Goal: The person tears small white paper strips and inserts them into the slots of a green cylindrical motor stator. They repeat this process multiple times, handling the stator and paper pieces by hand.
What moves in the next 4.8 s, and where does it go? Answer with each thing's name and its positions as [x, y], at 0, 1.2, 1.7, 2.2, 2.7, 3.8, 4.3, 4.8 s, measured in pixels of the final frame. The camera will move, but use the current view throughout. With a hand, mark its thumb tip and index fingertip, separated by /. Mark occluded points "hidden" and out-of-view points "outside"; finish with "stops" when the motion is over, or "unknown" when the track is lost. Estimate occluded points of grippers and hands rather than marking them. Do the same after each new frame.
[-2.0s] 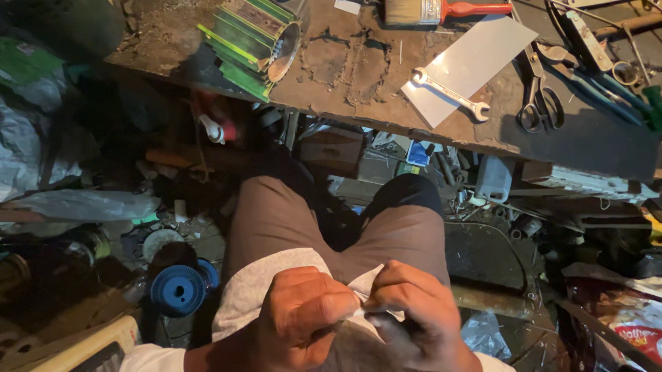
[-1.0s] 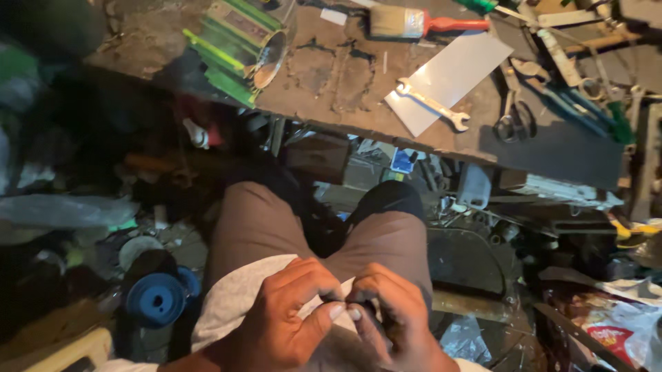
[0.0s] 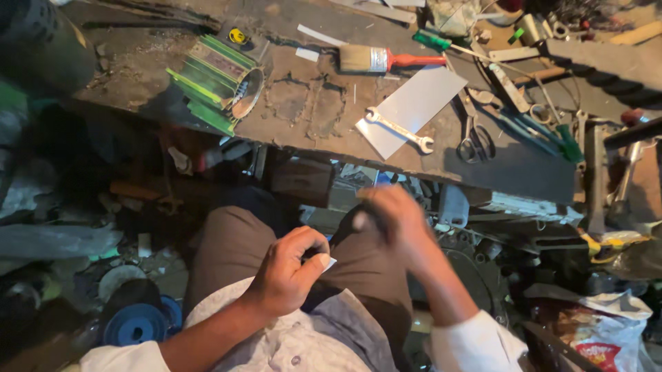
silver open-ended wrench: [399, 130] [439, 110] [451, 149] [437, 156] [433, 151] [430, 156] [431, 154] [445, 144]
small white paper strip: [329, 263] hidden [388, 149] stops
left hand: [324, 257]/[319, 257] [389, 154]/[393, 153] [389, 174]/[392, 151] [386, 174]/[391, 148] [387, 176]/[392, 149] [381, 176]/[388, 149] [383, 173]/[388, 151] [398, 143]/[397, 147]
right hand: [365, 221]/[363, 197] [442, 117]/[440, 101] [430, 139]/[438, 138] [405, 147]/[415, 146] [402, 144]/[412, 143] [400, 154]/[410, 153] [403, 145]/[413, 145] [420, 124]/[427, 136]

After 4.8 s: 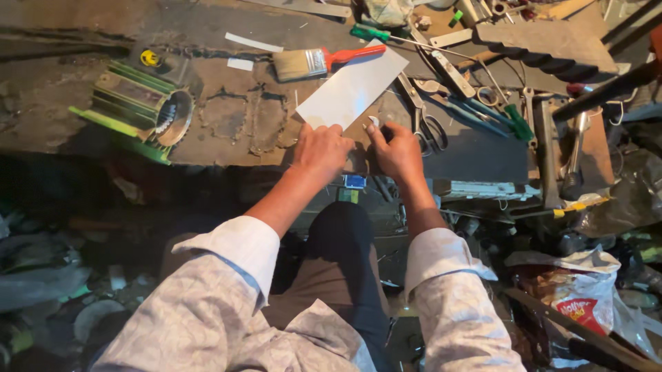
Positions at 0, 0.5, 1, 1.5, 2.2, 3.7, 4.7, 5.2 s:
silver open-ended wrench: [394, 142] [395, 140] [396, 140] [396, 141] [389, 148] [380, 154] [379, 152] [384, 148]
left hand: [348, 146]/[348, 150] [339, 139]/[330, 131] [339, 156]/[341, 144] [336, 177]/[333, 163] [345, 190]/[341, 159] [328, 184]/[333, 153] [340, 168]/[335, 159] [348, 147]/[347, 143]
right hand: [368, 124]/[379, 134] [370, 123]/[377, 135] [370, 123]/[379, 135] [370, 125]/[379, 138] [364, 135]/[374, 136] [344, 154]/[354, 150] [347, 150]/[357, 145] [365, 168]/[378, 153]

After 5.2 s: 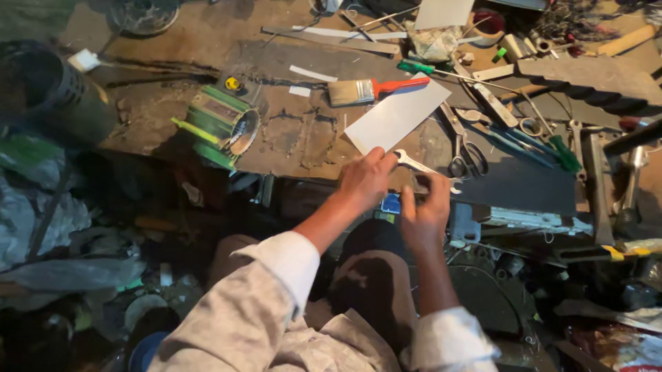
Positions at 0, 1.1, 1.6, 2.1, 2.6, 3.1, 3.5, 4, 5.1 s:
green finned motor stator: [220, 126] [220, 126] [220, 126] [211, 106] [209, 116] stops
small white paper strip: hidden [305, 274] [310, 271] [310, 268] [291, 227] hidden hidden hidden hidden
left hand: [392, 167]/[392, 164] [300, 269]/[299, 267] [257, 202]/[222, 169] [219, 106]/[187, 49] [233, 97]/[207, 65] [224, 110]/[192, 78] stops
right hand: [407, 187]/[421, 174] [307, 286]/[305, 266] [314, 280]/[314, 268] [315, 277]/[315, 270] [297, 236]/[298, 228] [240, 145]/[243, 140] [233, 140]/[234, 141] [223, 140]/[220, 132] [227, 141]/[229, 134]

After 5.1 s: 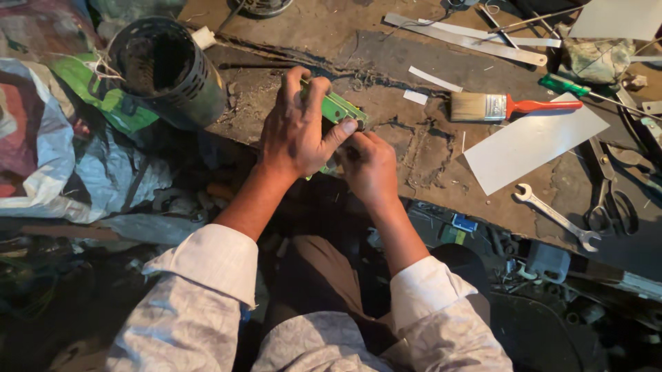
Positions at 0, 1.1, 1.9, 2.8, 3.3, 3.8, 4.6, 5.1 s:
green finned motor stator: [325, 126] [326, 129] [326, 129] [326, 128] [325, 129] [326, 130] [340, 113] [348, 103]
left hand: [355, 123]/[325, 84] [350, 127]/[321, 87] [353, 122]/[325, 83] [350, 123]/[322, 87] [346, 127]/[320, 89] [345, 128]/[320, 90] [374, 90]/[348, 60] [395, 75]/[367, 49]
right hand: [339, 151]/[344, 144] [344, 146]/[372, 132] [340, 144]/[375, 132] [332, 145]/[373, 129] [333, 149]/[372, 131] [338, 148]/[371, 134] [374, 164]/[384, 164] [401, 145]/[401, 140]

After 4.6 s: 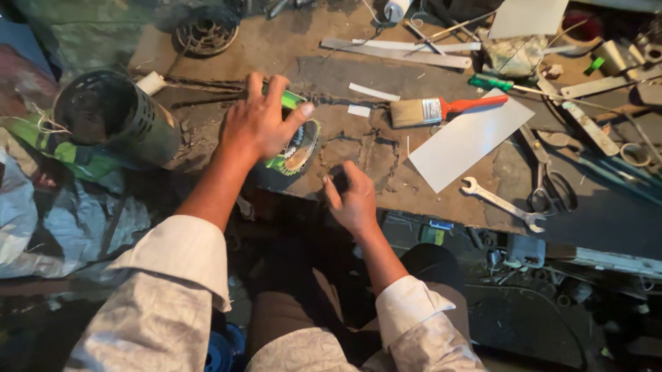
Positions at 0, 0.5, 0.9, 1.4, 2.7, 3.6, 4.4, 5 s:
green finned motor stator: [286, 134] [293, 123] [297, 121] [298, 122] [290, 120] [267, 146] stops
small white paper strip: [359, 111] [359, 111] [359, 111] [356, 104] [370, 251] [378, 258] [349, 305] [356, 318]
left hand: [310, 109]/[284, 85] [328, 92]/[302, 73] [331, 89]/[305, 71] [334, 93]/[304, 70] [295, 79]/[254, 83] [236, 113]/[240, 126] [342, 313]/[345, 303] [346, 329]/[349, 322]
right hand: [326, 177]/[335, 176] [350, 156]/[349, 151] [357, 110]/[358, 104] [354, 109]/[365, 102] [373, 244]/[372, 251] [379, 251]/[377, 257] [370, 308]/[376, 293] [372, 325]/[372, 311]

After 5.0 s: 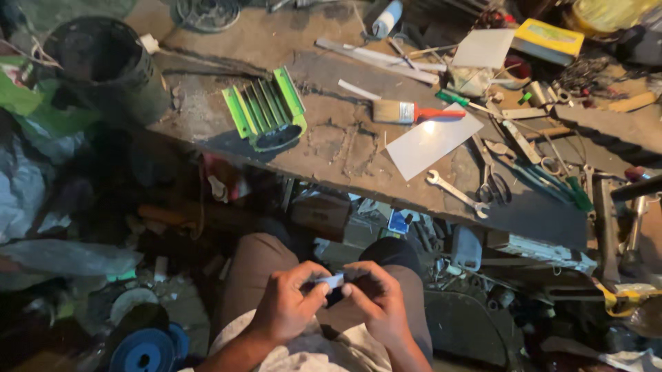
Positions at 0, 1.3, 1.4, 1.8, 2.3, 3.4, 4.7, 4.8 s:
small white paper strip: [332, 281] [340, 292] [338, 294] [338, 300] [345, 319] hidden [355, 347] [356, 346]
left hand: [326, 285]/[328, 280] [333, 299]/[327, 294] [331, 300]/[327, 295] [330, 302]/[327, 298] [337, 326]/[336, 317] [341, 370]/[348, 347] [334, 363]/[349, 337] [330, 362]/[348, 337]
right hand: [346, 288]/[346, 275] [343, 302]/[346, 299] [341, 302]/[344, 300] [341, 308]/[343, 303] [350, 326]/[350, 320] [364, 371]/[371, 362] [364, 354]/[366, 349] [364, 355]/[364, 348]

